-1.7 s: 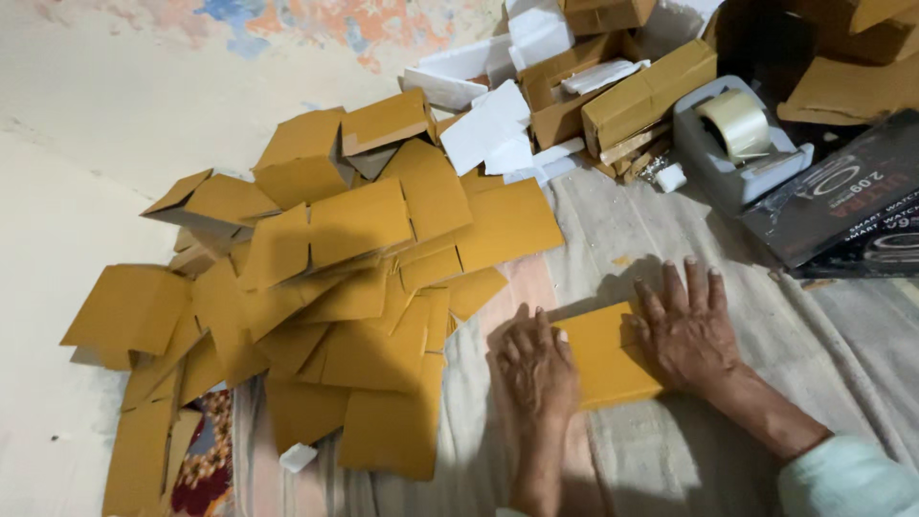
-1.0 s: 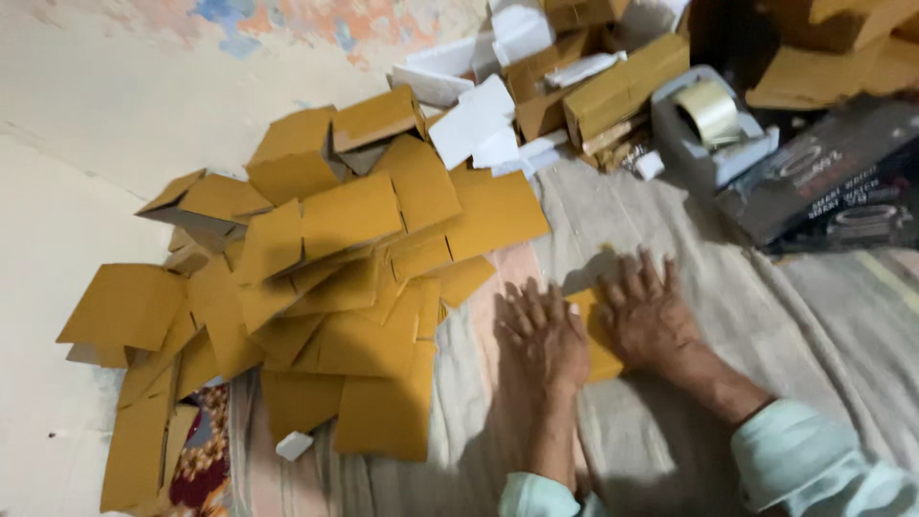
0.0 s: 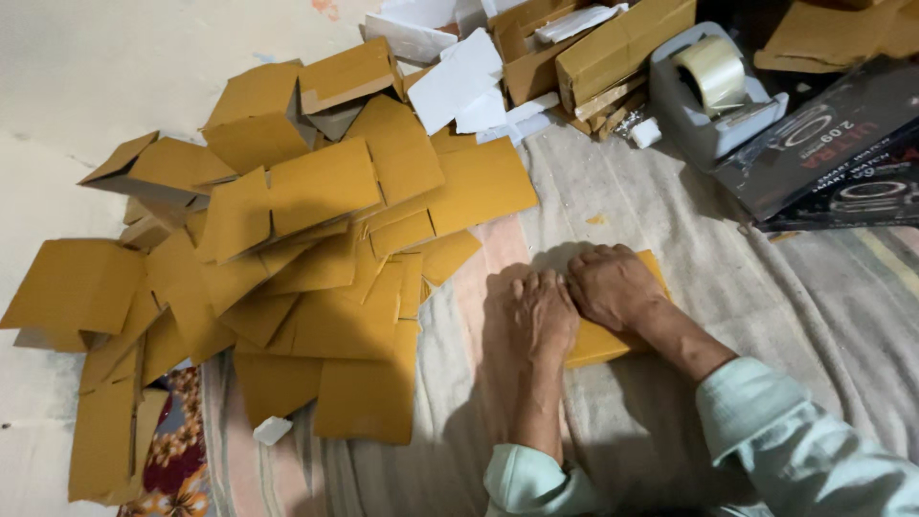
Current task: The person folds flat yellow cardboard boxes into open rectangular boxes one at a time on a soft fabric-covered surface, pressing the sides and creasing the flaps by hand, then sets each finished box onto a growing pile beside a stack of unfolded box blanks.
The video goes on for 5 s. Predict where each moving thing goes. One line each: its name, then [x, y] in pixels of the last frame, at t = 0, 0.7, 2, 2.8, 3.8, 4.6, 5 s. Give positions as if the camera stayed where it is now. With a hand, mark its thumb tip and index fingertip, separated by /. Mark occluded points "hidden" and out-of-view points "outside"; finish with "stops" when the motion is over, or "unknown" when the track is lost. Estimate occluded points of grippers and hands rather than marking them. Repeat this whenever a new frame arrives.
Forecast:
left hand: [562, 279]/[556, 285] [575, 308]/[560, 273] [557, 280]/[542, 277] [547, 269]/[541, 271] [585, 359]/[566, 284] [549, 278]/[517, 267] [575, 320]/[523, 291]
right hand: [567, 282]/[582, 277] [596, 296]/[598, 250] [567, 295]/[577, 260] [578, 271]/[591, 258] [587, 357]/[577, 274] [607, 265]/[627, 247] [604, 288]/[634, 265]

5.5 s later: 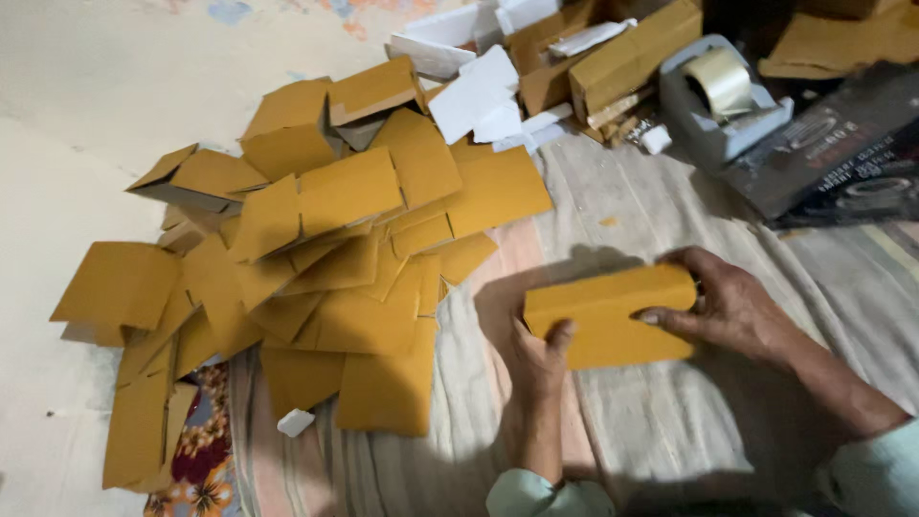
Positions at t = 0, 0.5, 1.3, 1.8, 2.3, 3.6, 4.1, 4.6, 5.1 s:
yellow cardboard box: [612, 316] [511, 314] hidden hidden hidden hidden hidden hidden hidden
yellow cardboard box: [480, 198] [480, 198] [479, 196] [567, 299] [583, 283] [594, 287] [600, 280] [597, 287] [592, 290]
left hand: [576, 320]/[540, 298] [512, 295]/[531, 285] [480, 191]/[505, 203] [588, 341]/[622, 372] [444, 329]/[463, 297] [555, 332]/[494, 260] [625, 335]/[598, 287] [625, 333]/[608, 309] [566, 338]/[500, 307]
right hand: [645, 318]/[659, 261] [556, 312]/[573, 279] [603, 318]/[603, 309] [643, 275]/[649, 252] [685, 273]/[676, 251] [650, 295]/[666, 239] [658, 320]/[682, 241] [643, 332]/[631, 273] [650, 320]/[626, 276]

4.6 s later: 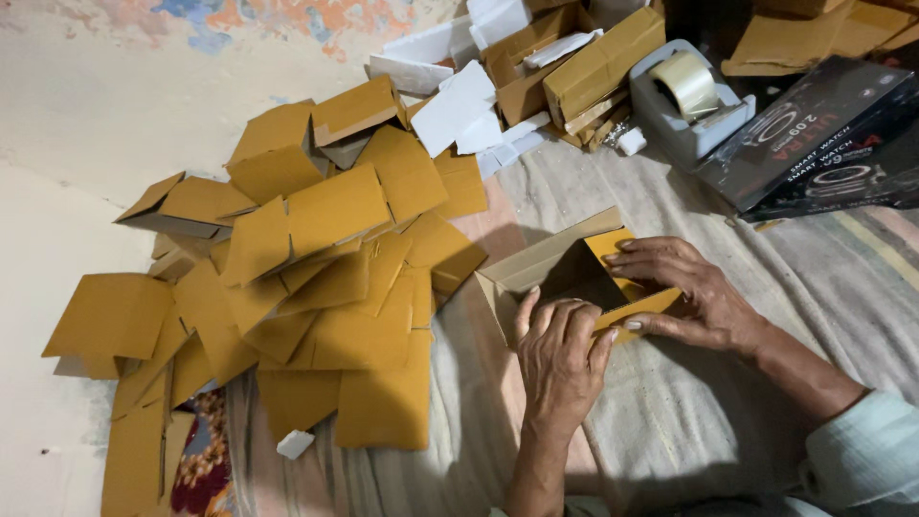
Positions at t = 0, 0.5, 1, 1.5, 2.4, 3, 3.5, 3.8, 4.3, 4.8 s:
yellow cardboard box: [583, 287] [578, 291] [578, 291] [579, 290] [593, 289] [589, 292] [586, 301] [593, 304] [599, 306] [602, 302]
left hand: [615, 331]/[596, 309] [557, 339]/[491, 313] [548, 326]/[531, 307] [532, 308]/[479, 279] [531, 318]/[512, 272] [593, 258]/[566, 228] [554, 269]/[527, 256] [560, 272]/[533, 277] [553, 294]/[527, 265] [553, 288]/[523, 260]
right hand: [633, 329]/[617, 272] [639, 317]/[612, 275] [642, 298]/[615, 282] [635, 274]/[642, 226] [538, 337]/[522, 282] [593, 270]/[601, 220] [564, 269]/[591, 244] [572, 277]/[602, 250] [606, 270]/[610, 224] [558, 300]/[566, 255]

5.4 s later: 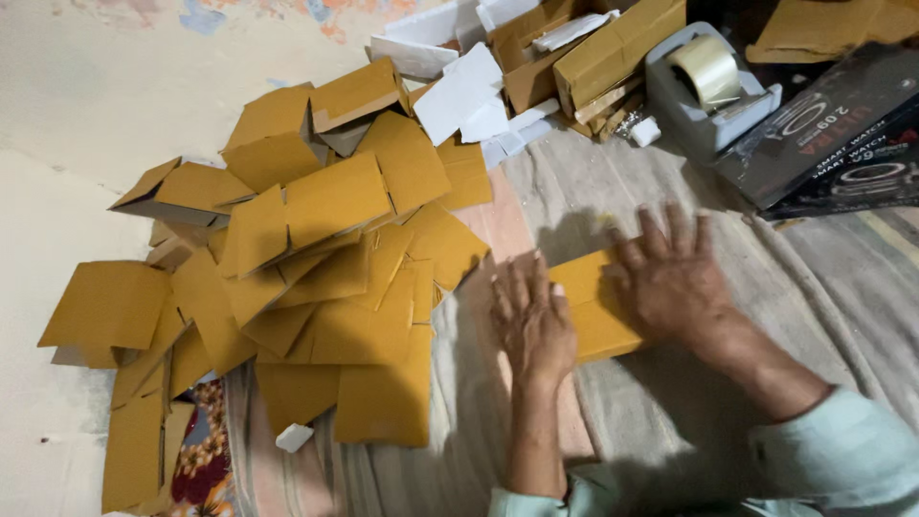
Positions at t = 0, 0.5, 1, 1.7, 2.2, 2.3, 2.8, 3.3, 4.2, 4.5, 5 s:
left hand: [557, 288]/[535, 256] [566, 275]/[559, 265] [557, 260]/[545, 267] [591, 350]/[563, 271] [592, 320]/[576, 263] [583, 342]/[549, 277] [580, 350]/[547, 276] [569, 282]/[549, 249] [553, 253]/[549, 261] [568, 256]/[563, 251] [558, 250]/[547, 247]
right hand: [612, 272]/[618, 225] [593, 278]/[604, 256] [616, 254]/[628, 247] [594, 346]/[579, 262] [611, 325]/[587, 264] [638, 315]/[607, 252] [621, 325]/[599, 253] [621, 304]/[621, 244] [572, 250]/[593, 249] [566, 258]/[579, 248] [593, 312]/[600, 225]

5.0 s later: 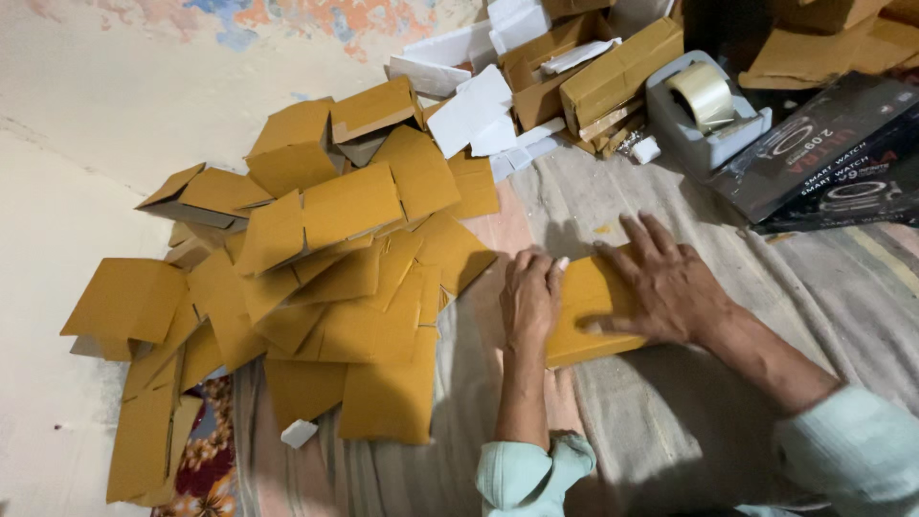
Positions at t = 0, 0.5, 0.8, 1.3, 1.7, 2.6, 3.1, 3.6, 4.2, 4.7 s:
left hand: [561, 262]/[551, 259] [586, 364]/[557, 276] [573, 364]/[533, 288] [569, 362]/[521, 290] [582, 359]/[534, 285] [561, 333]/[533, 292] [564, 260]/[554, 259] [568, 250]/[561, 270] [562, 247]/[555, 269] [553, 247]/[544, 273]
right hand: [593, 322]/[602, 238] [588, 358]/[578, 269] [660, 296]/[633, 245] [644, 295]/[623, 248] [637, 302]/[624, 250] [620, 330]/[615, 260] [589, 264]/[609, 249] [573, 253]/[589, 255] [575, 258]/[594, 259] [590, 250]/[607, 253]

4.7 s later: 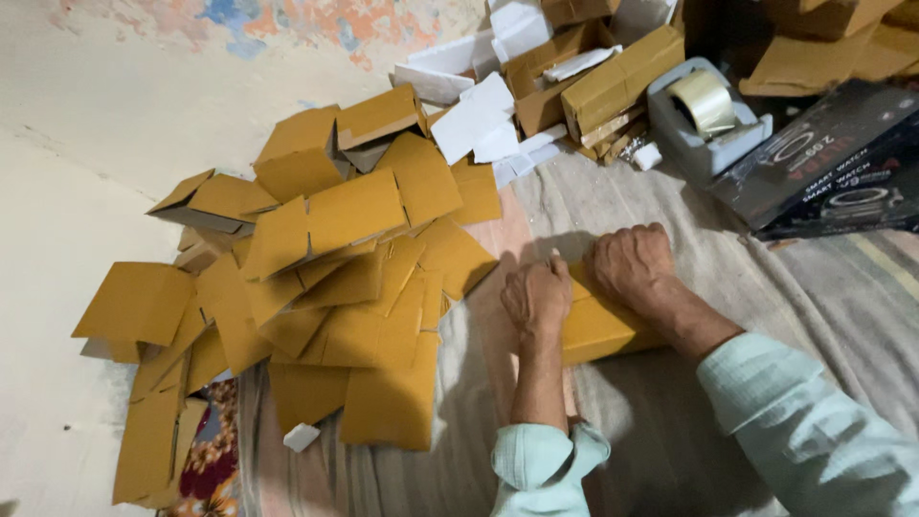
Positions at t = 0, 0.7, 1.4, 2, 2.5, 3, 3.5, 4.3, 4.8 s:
left hand: [555, 253]/[546, 279] [565, 253]/[561, 275] [567, 239]/[561, 261] [557, 245]/[541, 262] [584, 357]/[555, 295] [582, 326]/[571, 279] [578, 331]/[570, 301] [554, 286]/[533, 261] [563, 243]/[553, 262]
right hand: [593, 256]/[610, 259] [579, 261]/[597, 263] [575, 274]/[587, 271] [590, 334]/[588, 247] [586, 356]/[578, 264] [607, 338]/[590, 274] [590, 356]/[583, 294] [602, 273]/[606, 227] [563, 253]/[587, 261]

